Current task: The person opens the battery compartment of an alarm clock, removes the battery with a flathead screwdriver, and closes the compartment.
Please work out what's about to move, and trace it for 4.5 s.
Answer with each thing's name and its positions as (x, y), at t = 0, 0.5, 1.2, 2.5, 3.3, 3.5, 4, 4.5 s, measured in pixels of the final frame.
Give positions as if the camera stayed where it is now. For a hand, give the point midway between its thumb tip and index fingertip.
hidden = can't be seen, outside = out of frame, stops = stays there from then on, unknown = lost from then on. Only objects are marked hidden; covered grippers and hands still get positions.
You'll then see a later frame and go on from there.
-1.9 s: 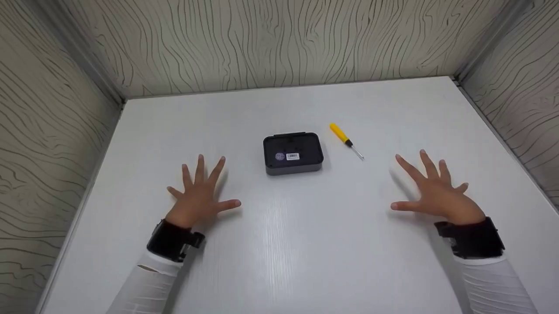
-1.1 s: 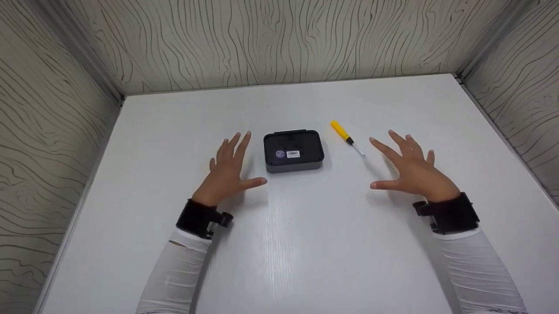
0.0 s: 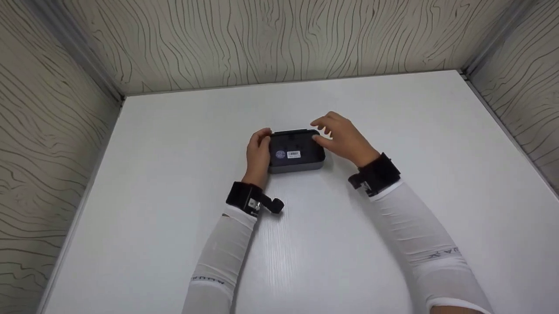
right hand: (319, 140) (299, 146) stops

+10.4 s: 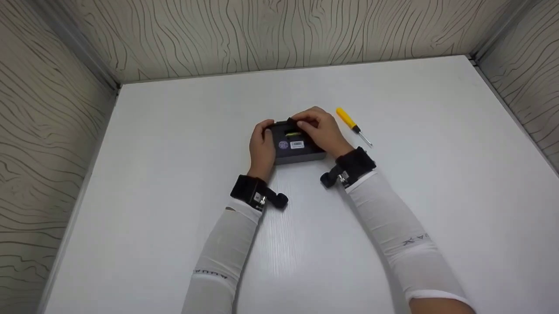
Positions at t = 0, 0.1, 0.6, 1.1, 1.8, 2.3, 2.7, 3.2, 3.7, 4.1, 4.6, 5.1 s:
black battery cover: (294, 124) (295, 123) (299, 121) (306, 120) (334, 109) (352, 109) (365, 108) (385, 103) (391, 105) stops
right hand: (302, 128) (302, 128) (307, 126) (315, 123) (340, 113) (360, 113) (374, 112) (394, 108) (402, 109) (403, 112) stops

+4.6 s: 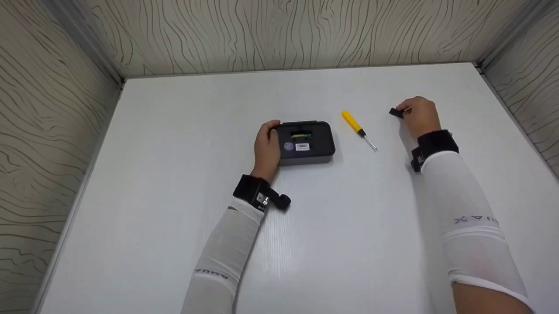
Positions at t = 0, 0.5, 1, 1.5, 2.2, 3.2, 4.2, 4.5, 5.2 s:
yellow-handled flathead screwdriver: (358, 129) (358, 129) (358, 129) (358, 129) (358, 129) (358, 129) (347, 114) (348, 113) (350, 105)
right hand: (408, 118) (408, 119) (406, 121) (405, 121) (404, 119) (369, 109) (356, 123) (358, 121) (355, 112)

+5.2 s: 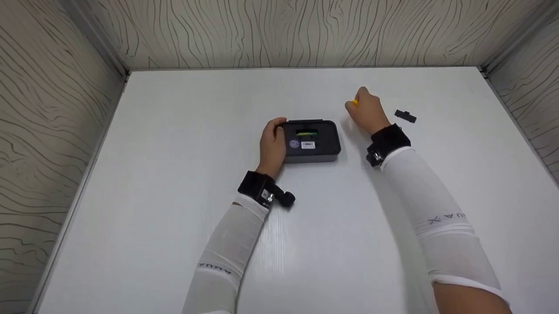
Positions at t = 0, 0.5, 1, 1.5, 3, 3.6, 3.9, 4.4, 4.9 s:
yellow-handled flathead screwdriver: (357, 105) (356, 107) (354, 110) (338, 113) hidden hidden hidden hidden hidden
right hand: (360, 112) (362, 98) (377, 87) (362, 94) (332, 105) (309, 114) (298, 118) (285, 122) (307, 101)

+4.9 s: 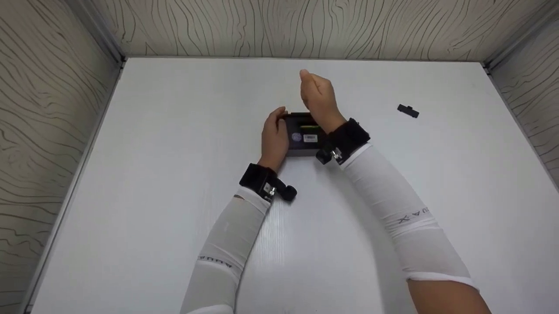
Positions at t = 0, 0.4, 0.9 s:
right hand: (311, 93) (330, 88) (342, 91)

